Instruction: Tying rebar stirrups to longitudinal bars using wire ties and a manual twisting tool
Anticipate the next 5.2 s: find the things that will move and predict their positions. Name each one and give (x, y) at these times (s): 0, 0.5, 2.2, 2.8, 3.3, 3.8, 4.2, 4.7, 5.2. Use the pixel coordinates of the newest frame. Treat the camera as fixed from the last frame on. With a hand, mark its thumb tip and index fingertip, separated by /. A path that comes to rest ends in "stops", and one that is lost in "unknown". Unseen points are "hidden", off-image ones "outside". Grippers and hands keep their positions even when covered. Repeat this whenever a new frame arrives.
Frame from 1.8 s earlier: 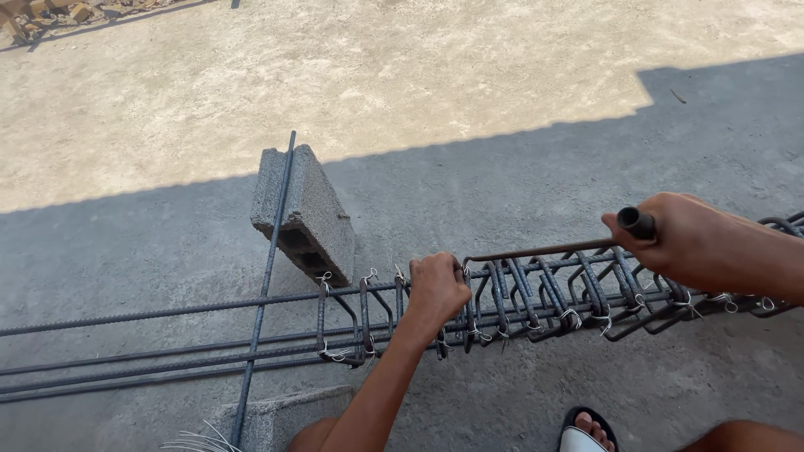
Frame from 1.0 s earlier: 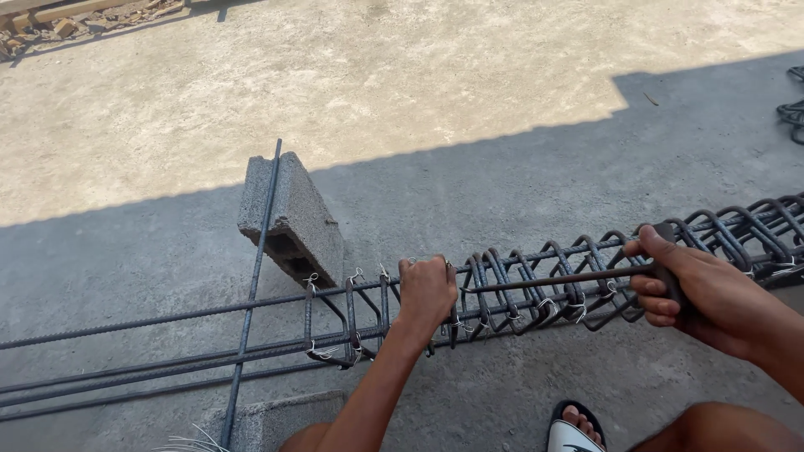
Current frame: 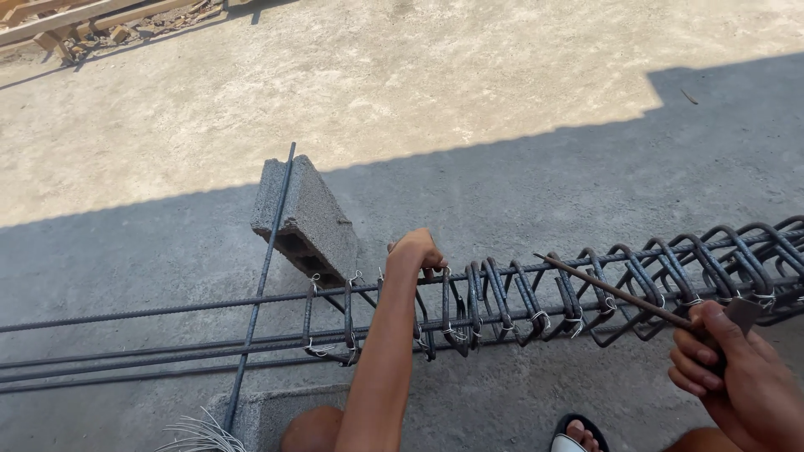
T-handled hook twisting tool: (634, 300) (637, 301) (671, 253) stops
single tie wire: hidden hidden hidden outside outside outside (61, 448) (435, 268) (493, 266)
left hand: (445, 262)/(433, 269) (438, 269)/(435, 268) outside outside outside outside/(85, 439) outside (426, 259)/(426, 269) (471, 235)/(474, 247)
right hand: (712, 300)/(690, 319) (714, 302)/(695, 324) (644, 322)/(641, 284) (494, 349)/(483, 263) (486, 348)/(475, 262) (473, 344)/(465, 264) (469, 349)/(462, 268) (478, 264)/(469, 255) (481, 279)/(479, 300)

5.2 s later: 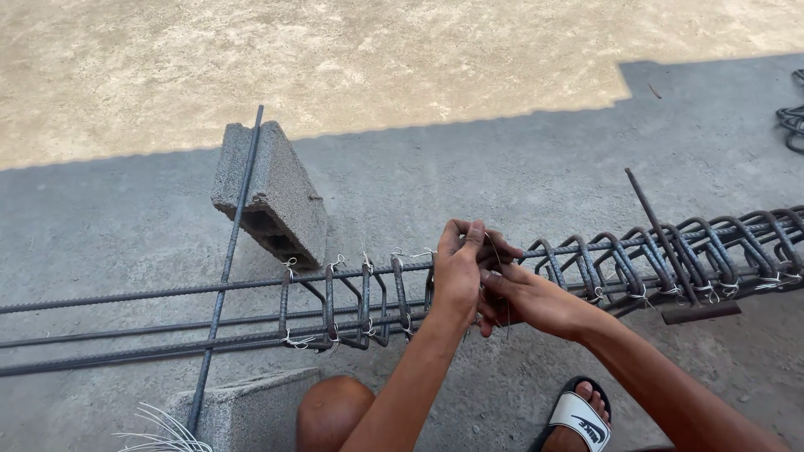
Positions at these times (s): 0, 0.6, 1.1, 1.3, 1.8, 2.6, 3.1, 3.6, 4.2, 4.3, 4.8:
single tie wire: (495, 255) (490, 296) (490, 294) (489, 298) (463, 285) (475, 288) (484, 272) (454, 261) (446, 267) (446, 266) (446, 251)
left hand: (476, 222)/(477, 234) (446, 234)/(450, 266) (457, 244)/(471, 282) (454, 246)/(476, 282) (416, 230)/(434, 253) (446, 218)/(449, 269) (444, 257)/(448, 256) (446, 246)/(440, 253) (438, 247)/(429, 255) (439, 247)/(429, 254) (436, 252)/(445, 246)
right hand: (481, 268)/(476, 289) (485, 312)/(502, 345) (491, 320)/(496, 330) (492, 326)/(486, 335) (486, 311)/(481, 292) (501, 309)/(500, 310) (522, 273)/(516, 289) (500, 306)/(496, 276) (508, 291)/(483, 273) (508, 290)/(485, 272) (494, 282)/(481, 275)

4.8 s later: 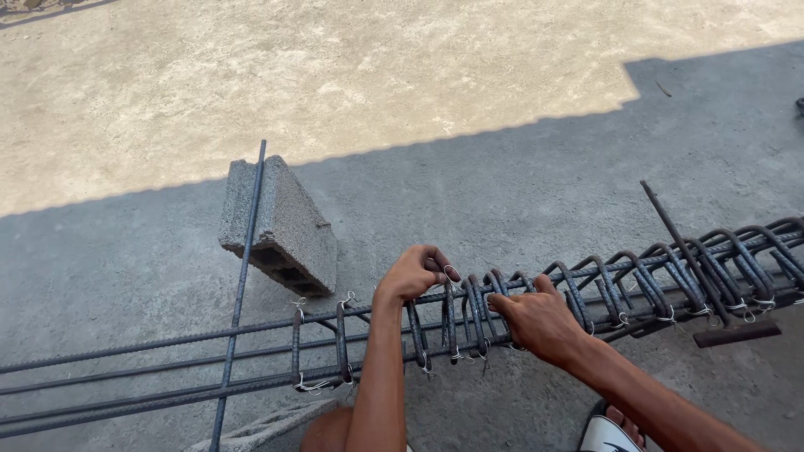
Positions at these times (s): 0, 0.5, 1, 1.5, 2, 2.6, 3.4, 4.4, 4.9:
T-handled hook twisting tool: (690, 259) (690, 259) (690, 259) (690, 259) (690, 259) (690, 259) (676, 255) (715, 265) (593, 330)
single tie wire: (452, 277) (467, 274) (474, 273) (483, 283) (479, 275) (474, 280) (463, 283) (471, 293) (469, 294)
left hand: (442, 279)/(450, 272) (457, 279)/(467, 271) (463, 268)/(477, 263) (492, 291)/(487, 280) (478, 271)/(473, 275) (470, 275)/(469, 280) (467, 293)/(466, 270) (471, 300)/(481, 282) (474, 307)/(479, 283)
right hand: (504, 307)/(490, 300) (509, 305)/(505, 299) (499, 266)/(501, 267) (483, 274)/(484, 251) (480, 282)/(483, 275) (472, 280)/(481, 277) (669, 331)/(712, 262) (774, 358)/(757, 333) (681, 386)/(649, 354)

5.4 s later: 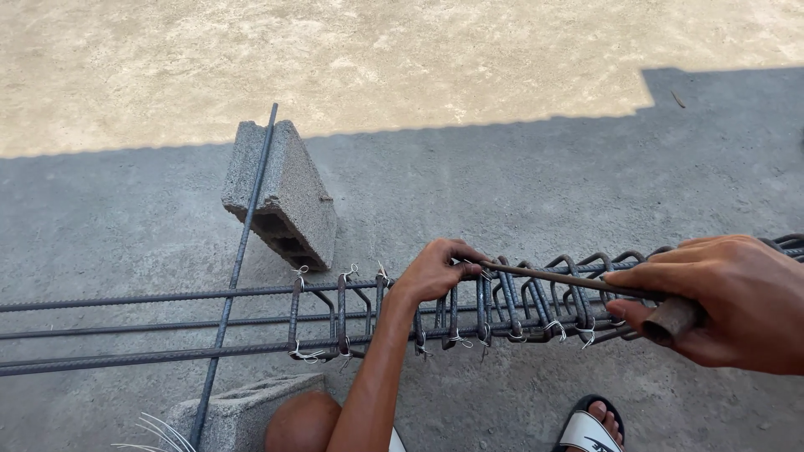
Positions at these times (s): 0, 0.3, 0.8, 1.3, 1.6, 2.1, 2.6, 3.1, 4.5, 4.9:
T-handled hook twisting tool: (580, 282) (537, 250) (547, 243) (577, 262) (608, 292) (578, 284) (589, 281) (592, 287) (592, 277) (564, 248)
left hand: (480, 270)/(489, 264) (480, 266)/(485, 255) (476, 267)/(482, 254) (483, 254)/(482, 260) (476, 255)/(481, 260) (486, 252)/(483, 261) (490, 251)/(483, 262) (487, 267)/(487, 265) (481, 260)/(474, 263) (481, 249)/(474, 265)
right hand: (629, 321)/(615, 295) (597, 282)/(572, 263) (602, 271)/(594, 256) (625, 273)/(633, 283) (677, 278)/(646, 305) (614, 313)/(595, 316) (672, 329)/(681, 298) (670, 344)/(676, 308) (674, 347)/(616, 268) (615, 247)/(582, 217)

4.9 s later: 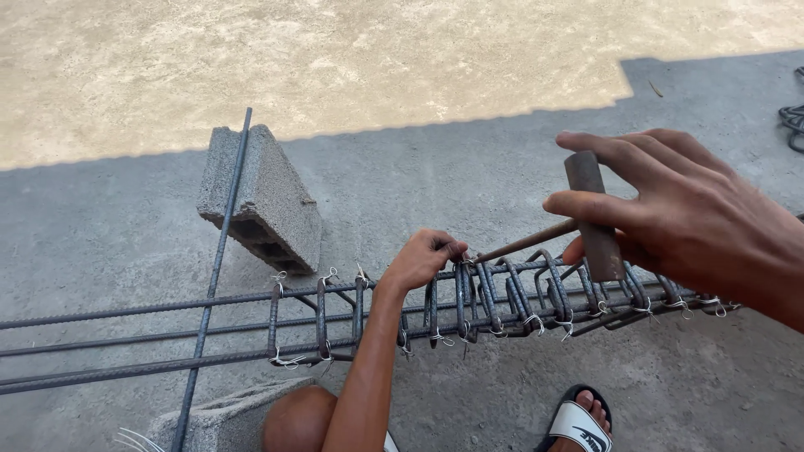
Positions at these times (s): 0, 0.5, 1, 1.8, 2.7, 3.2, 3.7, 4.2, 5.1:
T-handled hook twisting tool: (540, 239) (524, 201) (454, 194) (522, 180) (523, 202) (492, 177) (537, 199) (590, 301) (550, 322)
left hand: (468, 245)/(462, 260) (465, 246)/(461, 258) (463, 252)/(466, 259) (460, 245)/(464, 257) (471, 246)/(467, 262) (469, 252)/(469, 252) (467, 242)/(469, 256) (522, 256)/(512, 235) (557, 319)/(549, 318)
right hand: (594, 237)/(561, 208) (612, 162)/(555, 140) (463, 136)/(432, 124) (566, 129)/(554, 116) (589, 173)/(561, 154) (512, 116)/(527, 92) (585, 150)/(632, 130) (640, 324)/(673, 249) (603, 380)/(568, 320)

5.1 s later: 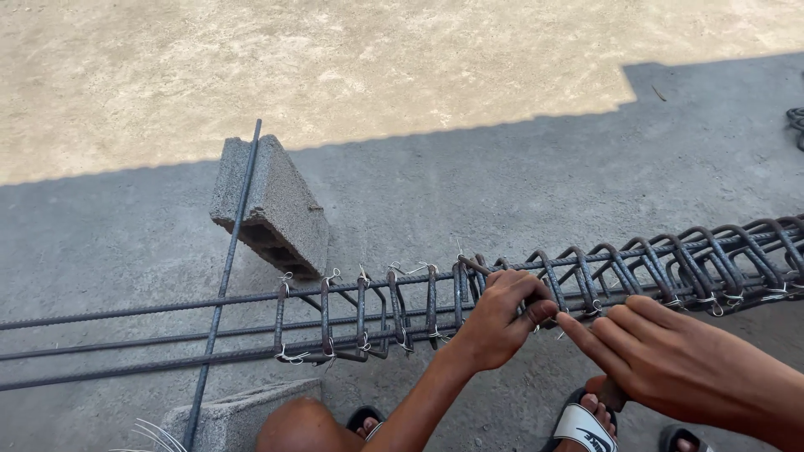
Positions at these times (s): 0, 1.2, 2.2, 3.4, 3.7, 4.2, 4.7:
T-handled hook twisting tool: (550, 314) (534, 299) (537, 298) (483, 300) (477, 279) (413, 285) (425, 199)
left hand: (556, 308)/(548, 309) (450, 295)/(452, 264) (451, 281)/(428, 252) (476, 341)/(476, 344) (467, 350)/(470, 331) (481, 406)/(475, 389) (476, 428)/(473, 412)
right hand: (604, 370)/(568, 312) (620, 343)/(574, 325) (644, 349)/(579, 324) (509, 295)/(488, 280) (488, 311)/(488, 294) (411, 316)/(439, 272) (355, 177)/(400, 171)

